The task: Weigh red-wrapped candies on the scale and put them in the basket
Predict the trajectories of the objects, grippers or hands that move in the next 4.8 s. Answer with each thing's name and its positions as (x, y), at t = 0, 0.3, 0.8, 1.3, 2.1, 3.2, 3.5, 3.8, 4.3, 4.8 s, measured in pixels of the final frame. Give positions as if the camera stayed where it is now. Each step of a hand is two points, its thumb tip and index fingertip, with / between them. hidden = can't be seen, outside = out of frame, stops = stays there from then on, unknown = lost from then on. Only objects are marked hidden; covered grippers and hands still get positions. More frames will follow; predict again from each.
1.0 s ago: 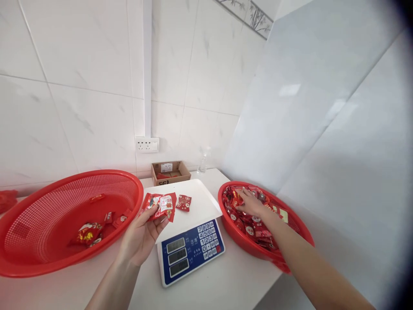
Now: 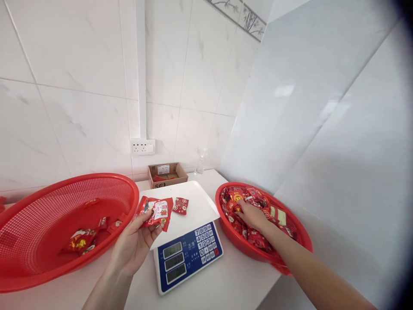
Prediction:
red and white candy packets: (156, 212) (155, 211) (155, 211) (152, 210) (152, 210) (152, 210) (152, 210) (151, 210) (148, 211) (139, 213)
dark red wrapped candy: hidden hidden (223, 191) (186, 218) stops
red and cream candy packet: (279, 215) (279, 215) (279, 215) (279, 215) (279, 215) (278, 213) (279, 209) (280, 204) (206, 205) (185, 214)
left hand: (151, 212)/(153, 209) (150, 212)/(151, 209) (150, 211)/(152, 208) (146, 210)/(150, 207) (146, 211)/(149, 207) (146, 211)/(150, 205) (146, 211)/(150, 205) (146, 211)/(149, 205) (140, 210)/(143, 205) (132, 211)/(135, 204)
right hand: (238, 211)/(237, 203) (237, 211)/(230, 202) (220, 191)/(219, 190) (195, 197)/(194, 195) (255, 223)/(249, 217) (276, 210)/(272, 204) unknown

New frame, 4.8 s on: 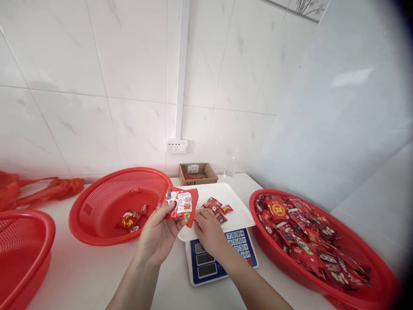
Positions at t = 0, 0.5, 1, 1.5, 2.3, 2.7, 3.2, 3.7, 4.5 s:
red and cream candy packet: (221, 213) (201, 217) (200, 217) (202, 215) stops
left hand: (175, 202)/(178, 195) (176, 202)/(179, 197) (176, 202)/(180, 196) (177, 202)/(181, 196) (176, 202)/(180, 197) (177, 202)/(181, 197) (176, 201)/(180, 197) (178, 202)/(182, 197) (182, 204)/(186, 200)
right hand: (197, 222)/(189, 222) (198, 225)/(195, 218) (201, 224)/(196, 210) (197, 223)/(195, 211) (220, 221)/(215, 216) (228, 209)/(219, 202) (226, 206)/(220, 201) (230, 207)/(223, 202) (273, 219)/(260, 209)

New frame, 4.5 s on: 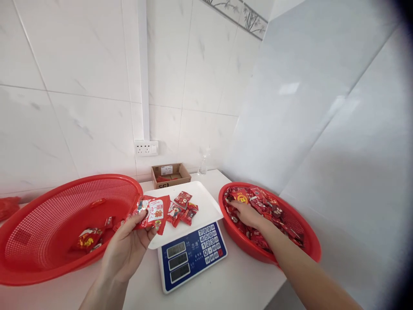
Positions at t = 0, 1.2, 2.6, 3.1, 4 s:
red and white candy packets: (153, 212) (149, 213) (183, 254) (182, 262) (182, 262)
left hand: (146, 211)/(150, 206) (142, 211)/(146, 205) (181, 235)/(186, 240) (182, 235)/(180, 249) (184, 239)/(182, 246)
right hand: (238, 210)/(228, 203) (198, 203)/(195, 201) (189, 257)/(189, 255) (184, 264)/(189, 266) (186, 262)/(190, 265)

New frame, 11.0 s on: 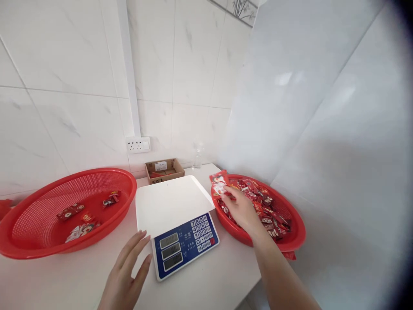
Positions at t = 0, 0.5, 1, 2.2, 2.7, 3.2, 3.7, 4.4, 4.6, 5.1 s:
red packet with white picture: (220, 183) (166, 198) stops
handful of red candies: hidden hidden hidden hidden (227, 182) (149, 227) (150, 231) (146, 229) (143, 227) (131, 223)
tiny red candy: hidden hidden hidden hidden hidden hidden (154, 212) (188, 197) stops
red candy with round white logo: hidden hidden hidden hidden hidden hidden (152, 238) (138, 260) (132, 258) (182, 206)
left hand: (149, 255)/(151, 237) (154, 215)/(150, 197) (152, 215)/(149, 197) (151, 218)/(153, 201) (154, 219)/(156, 203) (143, 208)/(161, 209) (148, 213)/(158, 213) (140, 211)/(150, 216) (135, 208)/(146, 218) (124, 206)/(131, 211)
right hand: (223, 196)/(221, 187) (239, 206)/(240, 193) (232, 192)/(229, 189) (222, 196)/(225, 201) (224, 181)/(223, 183) (144, 221)/(145, 218) (150, 209)/(153, 211) (154, 227)/(155, 213) (135, 275)/(128, 257) (183, 209)/(186, 195)

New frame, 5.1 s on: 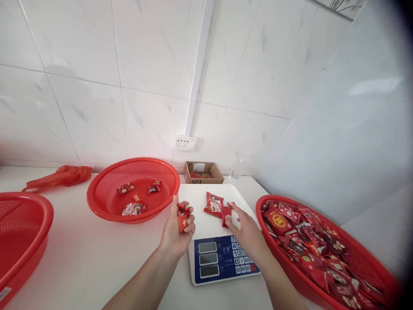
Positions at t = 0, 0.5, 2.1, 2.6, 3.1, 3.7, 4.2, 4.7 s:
handful of red candies: (183, 216) (184, 217) (196, 225) stops
dark red candy with white lettering: hidden hidden hidden (282, 213) (216, 216) stops
left hand: (178, 198)/(185, 205) (182, 200)/(190, 205) (197, 209)/(201, 208) stops
right hand: (228, 219)/(230, 204) (213, 215)/(211, 203) (279, 229)/(276, 224) (280, 215)/(278, 213) (226, 218)/(218, 213) (234, 214)/(233, 214) (305, 233)/(296, 225) (306, 243)/(305, 247)

